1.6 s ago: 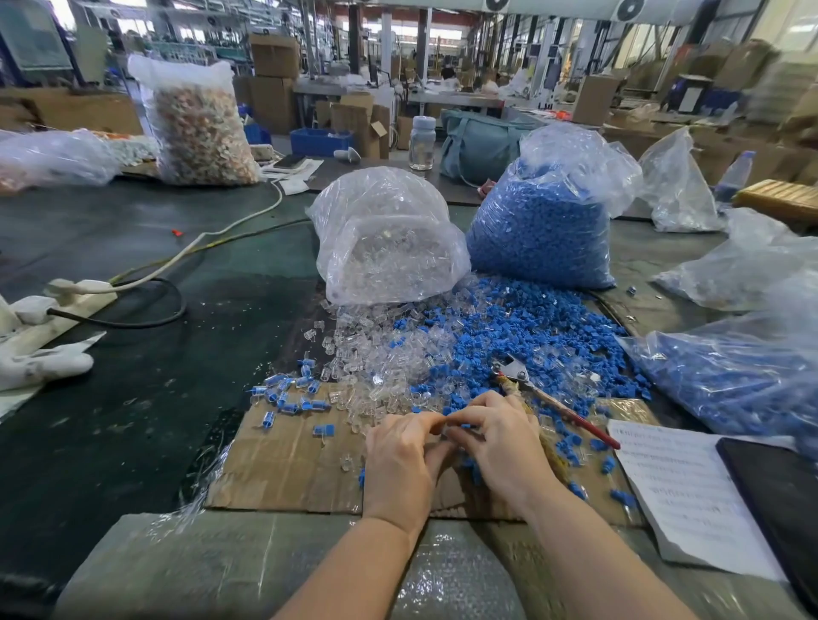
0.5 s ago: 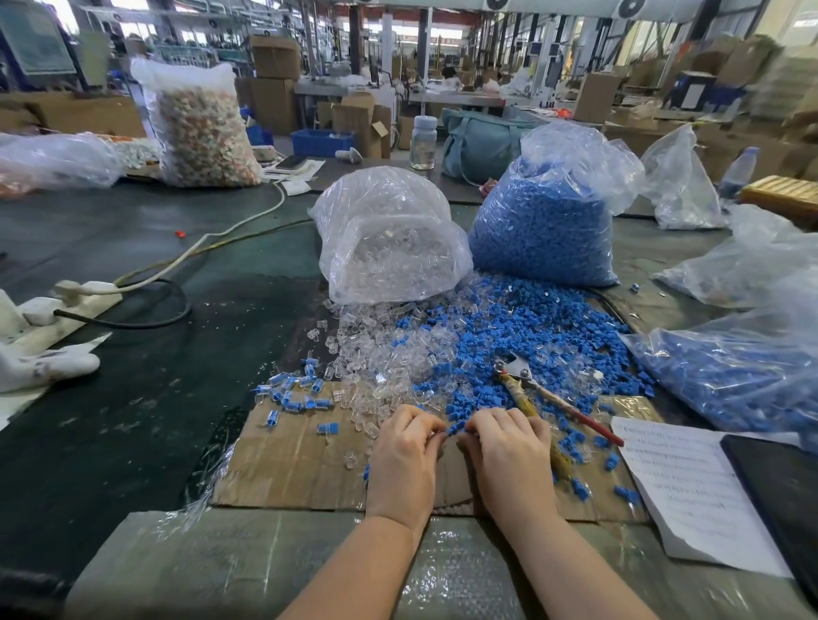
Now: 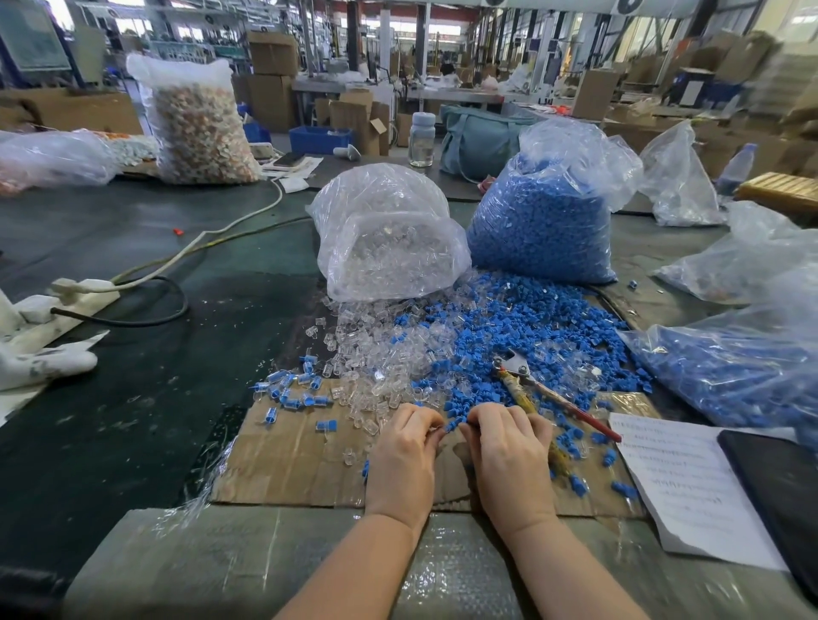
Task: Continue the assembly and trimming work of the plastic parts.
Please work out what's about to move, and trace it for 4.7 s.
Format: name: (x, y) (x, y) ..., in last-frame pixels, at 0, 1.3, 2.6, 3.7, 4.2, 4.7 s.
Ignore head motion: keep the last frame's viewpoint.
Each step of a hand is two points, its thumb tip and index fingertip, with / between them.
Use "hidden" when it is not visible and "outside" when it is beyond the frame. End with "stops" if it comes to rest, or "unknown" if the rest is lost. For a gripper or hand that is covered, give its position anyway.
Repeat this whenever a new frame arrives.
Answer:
cutting pliers with yellow and red handles: (527, 398) (527, 398) (527, 398) (526, 401) (476, 387) (463, 402)
small blue and clear plastic parts: (450, 426) (450, 389) (454, 391) (437, 390) (427, 366) (413, 366)
left hand: (443, 428)/(446, 422) (443, 394)/(445, 385) (449, 391)/(453, 384) (438, 395)/(440, 382) (424, 371)/(425, 363) (405, 365)/(406, 358)
right hand: (467, 417)/(475, 432) (456, 388)/(455, 391) (452, 396)/(447, 386) (521, 415)/(562, 380) (482, 401)/(494, 417) (487, 456)/(467, 436)

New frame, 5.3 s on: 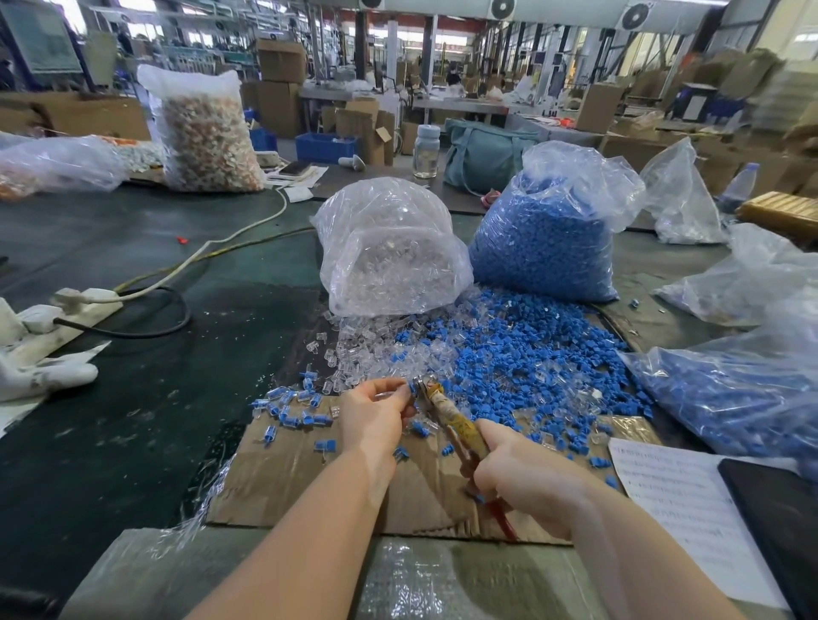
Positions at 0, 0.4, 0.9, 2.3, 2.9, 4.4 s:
cutting pliers with yellow and red handles: (463, 432) (461, 431) (463, 437) (525, 418) (531, 414) (531, 414)
left hand: (405, 390)/(407, 382) (401, 388)/(402, 379) (403, 392)/(407, 383) (297, 402)/(308, 388) (428, 434)/(431, 416) (444, 423)/(443, 405)
right hand: (487, 486)/(473, 461) (488, 486)/(473, 462) (487, 489)/(450, 466) (509, 425)/(545, 390) (464, 424)/(459, 403) (446, 416)/(442, 413)

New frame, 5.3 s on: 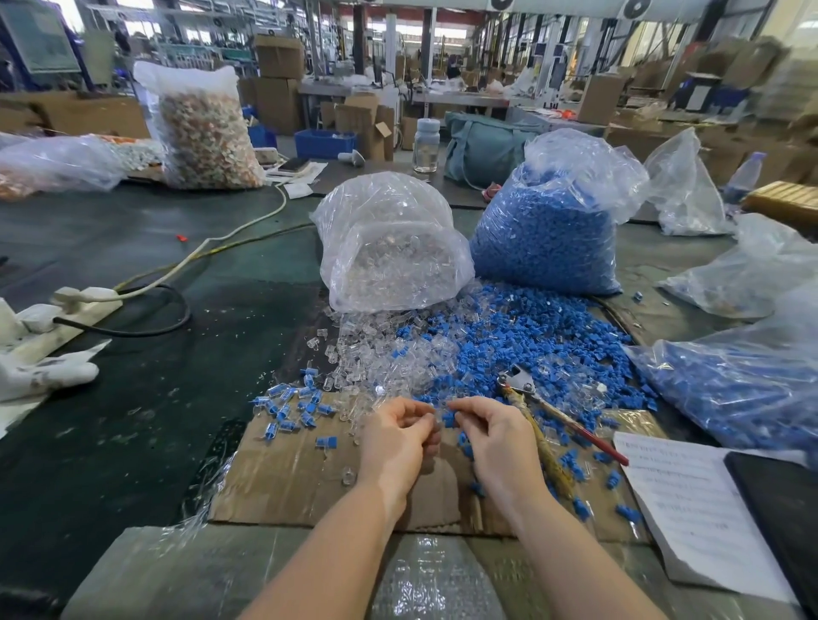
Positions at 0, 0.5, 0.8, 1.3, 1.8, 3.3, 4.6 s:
cutting pliers with yellow and red handles: (530, 414) (530, 414) (530, 414) (530, 414) (530, 414) (471, 410) (454, 414)
small blue and clear plastic parts: (435, 413) (446, 417) (447, 416) (450, 418) (450, 418) (410, 365) (406, 370)
left hand: (428, 417)/(435, 412) (436, 418)/(442, 412) (437, 416)/(446, 412) (440, 420)/(445, 407) (443, 421)/(448, 411) (401, 372)/(404, 364) (394, 371)/(400, 364)
right hand: (458, 410)/(445, 403) (449, 410)/(457, 422) (447, 409)/(451, 423) (447, 422)/(437, 403) (446, 422)/(438, 410) (476, 452)/(462, 431) (475, 465)/(425, 425)

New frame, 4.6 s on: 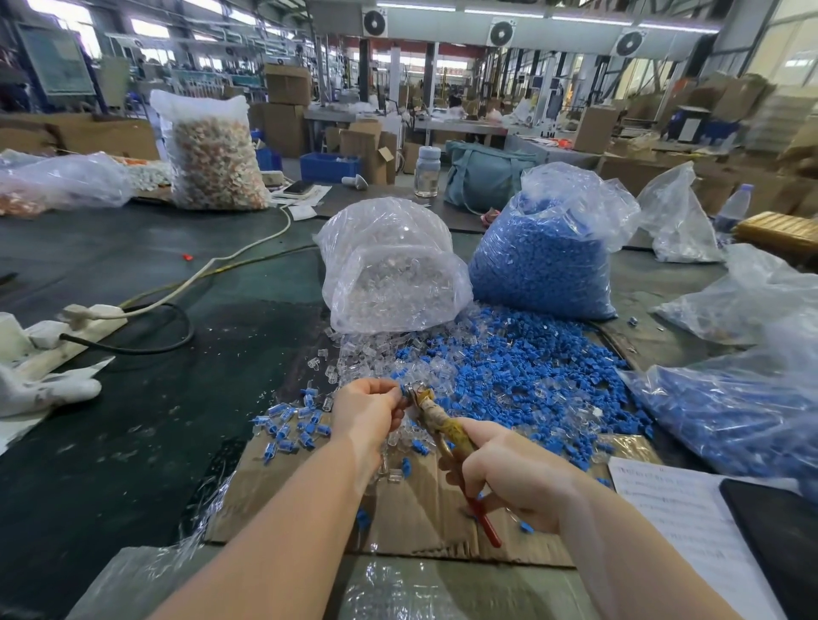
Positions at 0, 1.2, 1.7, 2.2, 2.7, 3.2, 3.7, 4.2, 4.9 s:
cutting pliers with yellow and red handles: (451, 437) (519, 436) (522, 436) (529, 438) stops
left hand: (393, 393)/(399, 386) (310, 409)/(325, 400) (351, 422)/(350, 404) (433, 449)/(439, 431) (434, 459)/(437, 433) (441, 460)/(439, 436) (442, 464)/(440, 440) (448, 466)/(441, 440) (387, 429)/(394, 422)
right hand: (472, 489)/(423, 447) (500, 448)/(532, 407) (503, 445)/(538, 410) (470, 431)/(464, 404) (468, 428)/(463, 434) (465, 440)/(451, 418) (471, 469)/(462, 464) (462, 444)/(456, 438) (438, 454)/(428, 445)

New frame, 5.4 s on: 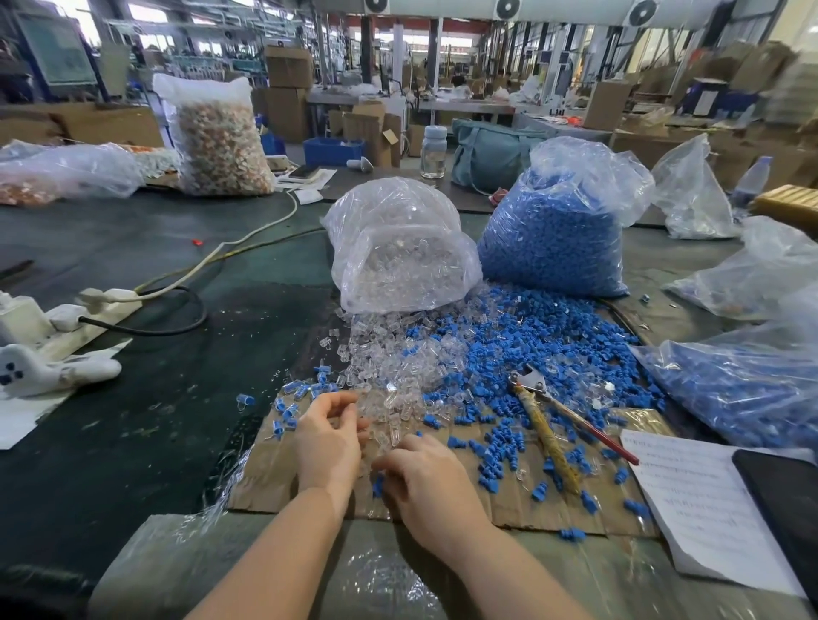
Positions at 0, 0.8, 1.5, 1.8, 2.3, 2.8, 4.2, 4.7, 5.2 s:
cutting pliers with yellow and red handles: (539, 414) (539, 414) (539, 414) (539, 414) (539, 414) (539, 414) (540, 416) (495, 393) (471, 402)
small blue and clear plastic parts: (357, 401) (357, 403) (441, 421) (445, 428) (451, 439) (446, 430) (437, 405) (429, 379) (421, 364)
left hand: (350, 404)/(360, 396) (351, 406)/(359, 397) (429, 425)/(435, 419) (435, 431)/(442, 421) (447, 433)/(454, 428) (437, 430)/(446, 426) (433, 414)/(434, 403) (425, 387)/(425, 376) (416, 373)/(414, 361)
right hand: (382, 466)/(368, 456) (364, 473)/(373, 459) (450, 423)/(445, 417) (453, 426)/(450, 427) (453, 426)/(451, 428) (445, 429)/(447, 422) (539, 432)/(570, 407) (505, 422)/(507, 428) (486, 451)/(460, 431)

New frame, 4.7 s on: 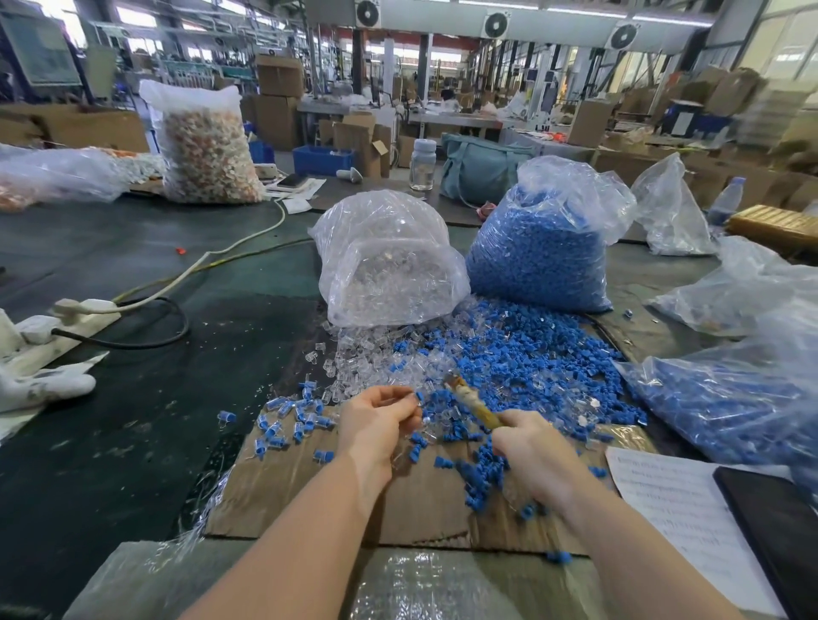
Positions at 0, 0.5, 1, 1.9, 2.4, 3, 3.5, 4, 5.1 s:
cutting pliers with yellow and red handles: (483, 413) (458, 423) (461, 422) (457, 425) (451, 427) (453, 428) (455, 425) (457, 429) (502, 421)
small blue and clear plastic parts: (417, 396) (408, 381) (408, 375) (406, 381) (403, 384) (403, 383) (404, 382) (405, 388) (400, 397)
left hand: (412, 405)/(412, 393) (403, 391)/(402, 378) (402, 382)/(400, 372) (397, 384)/(396, 374) (393, 386)/(392, 377) (395, 392)/(395, 384) (397, 393)/(399, 384) (398, 397)/(400, 387) (395, 406)/(398, 392)
right hand: (493, 440)/(495, 447) (473, 472)/(447, 451) (487, 483)/(458, 458) (471, 472)/(423, 426) (473, 478)/(436, 450) (468, 480)/(418, 425) (472, 476)/(422, 420) (480, 478)/(436, 452) (490, 436)/(512, 386)

